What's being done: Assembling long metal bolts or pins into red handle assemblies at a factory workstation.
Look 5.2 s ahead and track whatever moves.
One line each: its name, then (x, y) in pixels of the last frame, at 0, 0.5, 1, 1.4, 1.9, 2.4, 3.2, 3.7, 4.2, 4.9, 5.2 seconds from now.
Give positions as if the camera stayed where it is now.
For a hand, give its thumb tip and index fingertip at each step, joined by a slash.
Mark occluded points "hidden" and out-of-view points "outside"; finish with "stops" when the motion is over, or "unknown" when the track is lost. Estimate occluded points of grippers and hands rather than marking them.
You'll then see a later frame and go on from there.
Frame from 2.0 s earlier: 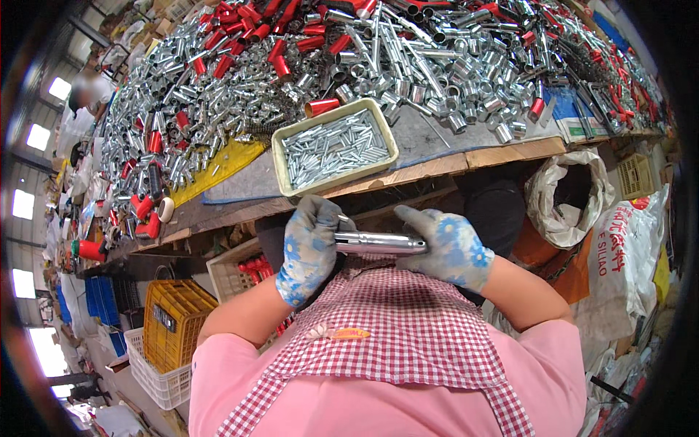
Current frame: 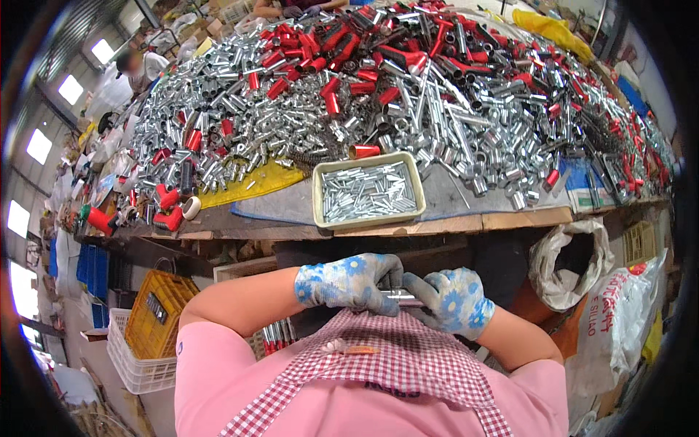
chrome metal barrel tube: (398, 297) (401, 291) (408, 301) (409, 287) (415, 313) (421, 299) (445, 234) (417, 241) (405, 259) (333, 284) (315, 283)
red cylindrical sleeve: (365, 151) (365, 151) (365, 151) (365, 151) (365, 151) (365, 151) (372, 153) (366, 181) (391, 217) (327, 233) (303, 231)
left hand: (393, 316)/(390, 291) (389, 305)/(377, 286) (403, 312)/(398, 301) (389, 303)/(383, 280) (391, 321)/(389, 312) (397, 311)/(406, 291) (370, 166)/(369, 145) (359, 169)/(368, 167) (396, 224)/(403, 208) (326, 253)/(350, 248) (319, 245)/(328, 245)
right hand: (413, 311)/(409, 278) (408, 300)/(411, 274) (422, 313)/(422, 283) (430, 301)/(432, 268) (418, 325)/(421, 306) (441, 318)/(433, 291) (456, 260)/(445, 247) (435, 267)/(418, 265) (419, 271)/(397, 268) (303, 168)/(307, 151) (308, 159)/(313, 151)

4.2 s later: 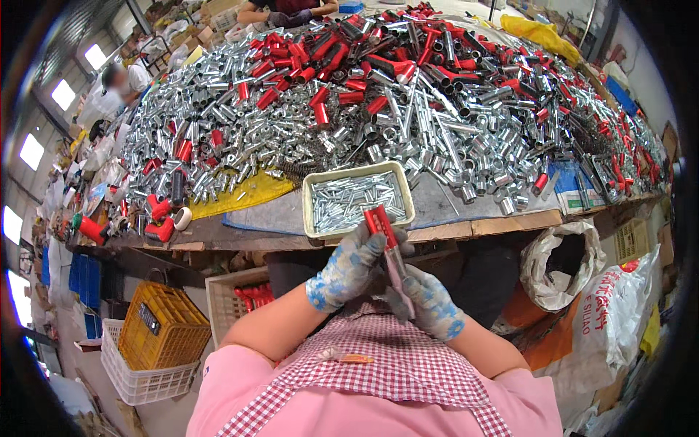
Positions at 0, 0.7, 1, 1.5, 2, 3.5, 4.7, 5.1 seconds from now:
chrome metal barrel tube: (395, 269) (325, 295) (307, 294) (303, 289) (304, 258) (323, 247) (320, 318) (322, 252)
red cylindrical sleeve: (380, 227) (317, 244) (293, 243) (298, 232) (318, 238) (343, 227) (378, 307) (371, 265)
red and black pistol-grip handle: hidden hidden hidden hidden hidden hidden (450, 273) (421, 295)
dark coil spring: hidden hidden (288, 164) (309, 143) hidden hidden hidden hidden
left hand: (385, 235)/(392, 218) (317, 265)/(341, 259) (310, 257)/(318, 256) (318, 250)/(317, 251) (328, 251)/(315, 238) (357, 244)/(346, 235) (361, 344)/(359, 331) (342, 254)/(341, 250)
right hand: (410, 280)/(388, 278) (293, 180)/(296, 162) (297, 171)/(302, 162) (307, 147)/(311, 135) (329, 231)/(315, 224) (464, 82)/(460, 62) (442, 309)/(423, 305) (419, 281)/(396, 279)

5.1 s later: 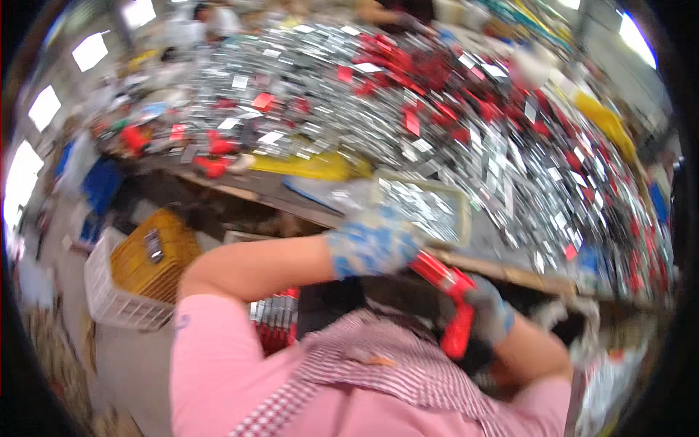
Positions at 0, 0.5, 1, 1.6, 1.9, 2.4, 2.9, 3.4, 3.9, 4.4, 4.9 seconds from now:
chrome metal barrel tube: (388, 243) (351, 283) (375, 221) (369, 235) (345, 291) (356, 249) (364, 215) (333, 177) (357, 259) (250, 175) (367, 261)
red cylindrical sleeve: (429, 268) (419, 299) (431, 261) (413, 268) (391, 300) (403, 279) (404, 260) (385, 217) (355, 215) (322, 213) hidden
red and black pistol-grip handle: (461, 308) (481, 295) (460, 305) (450, 313) (450, 282) (442, 315) (430, 308) (430, 251) (399, 249) (366, 247) (347, 273)
left hand: (404, 250)/(405, 246) (381, 321)/(383, 311) (409, 242)/(403, 241) (393, 264)/(407, 250) (364, 320)/(368, 313) (383, 264)/(382, 257) (387, 234)/(391, 225) (317, 141)/(337, 167) (370, 296)/(359, 286) (232, 153)/(259, 194) (376, 275)/(374, 264)
right hand: (468, 293)/(441, 288) (460, 312)/(446, 304) (462, 284)/(444, 277) (450, 290)/(449, 275) (443, 313)/(428, 291) (431, 308)/(426, 287) (440, 283)/(405, 278) (411, 258)/(429, 221) (345, 262)/(340, 244) (373, 246)/(343, 243) (395, 137)/(414, 136)

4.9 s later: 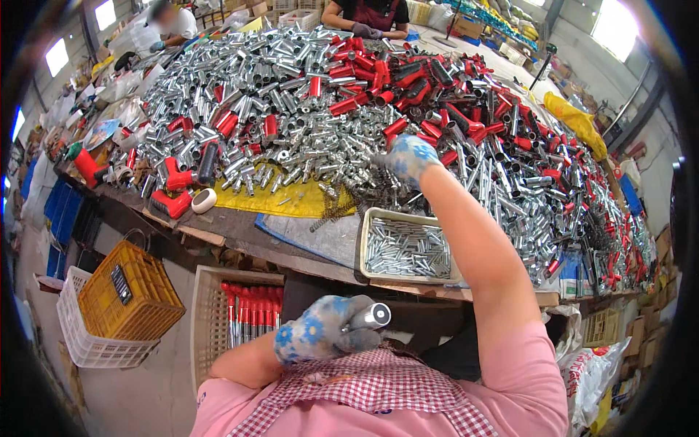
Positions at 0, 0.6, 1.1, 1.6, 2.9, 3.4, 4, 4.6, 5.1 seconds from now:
chrome metal barrel tube: (366, 319) (360, 288) (363, 300) (365, 293) (395, 320) (397, 325) (399, 328) stops
red and black pistol-grip handle: (344, 331) (324, 357) (332, 354) (331, 349) (342, 366) (343, 364) (344, 367) (350, 366) (405, 361)
small metal nozzle tip: hidden (398, 245) (378, 287) (376, 282) (432, 303) (433, 319) (436, 318) (437, 320) (442, 316)
left hand: (379, 335)/(373, 320) (380, 289)/(378, 271) (385, 301)/(385, 277) (384, 300)/(378, 281) (400, 335)/(400, 317) (399, 341)/(402, 322) (401, 344)/(404, 324) (405, 345)/(408, 325) (403, 337)/(404, 323)
right hand: (376, 163)/(394, 158) (409, 237)/(405, 229) (392, 293)/(379, 285) (407, 176)/(416, 174) (426, 334)/(440, 292) (427, 337)/(418, 319) (437, 318)/(439, 284) (434, 331)/(434, 299) (426, 341)/(425, 312)

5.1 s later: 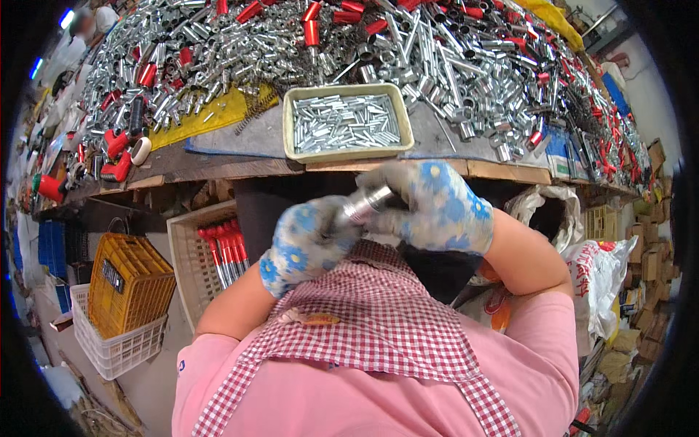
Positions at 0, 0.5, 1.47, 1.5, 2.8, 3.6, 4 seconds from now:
chrome metal barrel tube: (349, 214) (360, 223) (368, 228) (367, 228) hidden hidden (355, 222)
red cylindrical sleeve: hidden (387, 232) hidden hidden hidden hidden (406, 245)
red and black pistol-grip handle: (373, 259) (423, 247) (407, 245) (405, 244) hidden hidden (444, 261)
small metal nozzle tip: (392, 190) (337, 213) hidden hidden hidden hidden (313, 203)
left hand: (352, 225)/(348, 207) (361, 217)/(373, 219) (396, 230)/(404, 235) (395, 229)/(403, 234) (381, 238)/(374, 235) (382, 244)/(373, 243) (292, 186)/(329, 189)
right hand: (374, 223)/(365, 187) (419, 245)/(408, 243) (402, 240)/(396, 239) (401, 238)/(395, 237) (361, 223)/(358, 223) (358, 222)/(354, 225) (433, 277)/(419, 242)

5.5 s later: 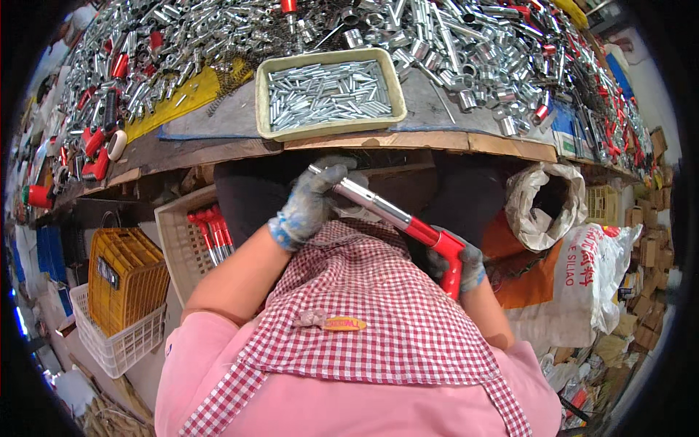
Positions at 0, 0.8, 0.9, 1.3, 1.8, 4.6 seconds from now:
chrome metal barrel tube: (374, 203) (364, 208) (363, 208) hidden hidden (452, 164)
red and black pistol-grip handle: (452, 260) (402, 225) (402, 224) (370, 217) hidden (342, 232)
left hand: (339, 168)/(354, 167) (387, 206)/(399, 214) (385, 205)/(397, 211) (369, 197)/(381, 202) (373, 219)/(370, 215) (451, 212)/(465, 182)
right hand: (474, 254)/(429, 231) (399, 222)/(392, 214) (397, 219)/(390, 212) (360, 190)/(359, 191) (344, 188)/(337, 195) (341, 249)/(326, 231)

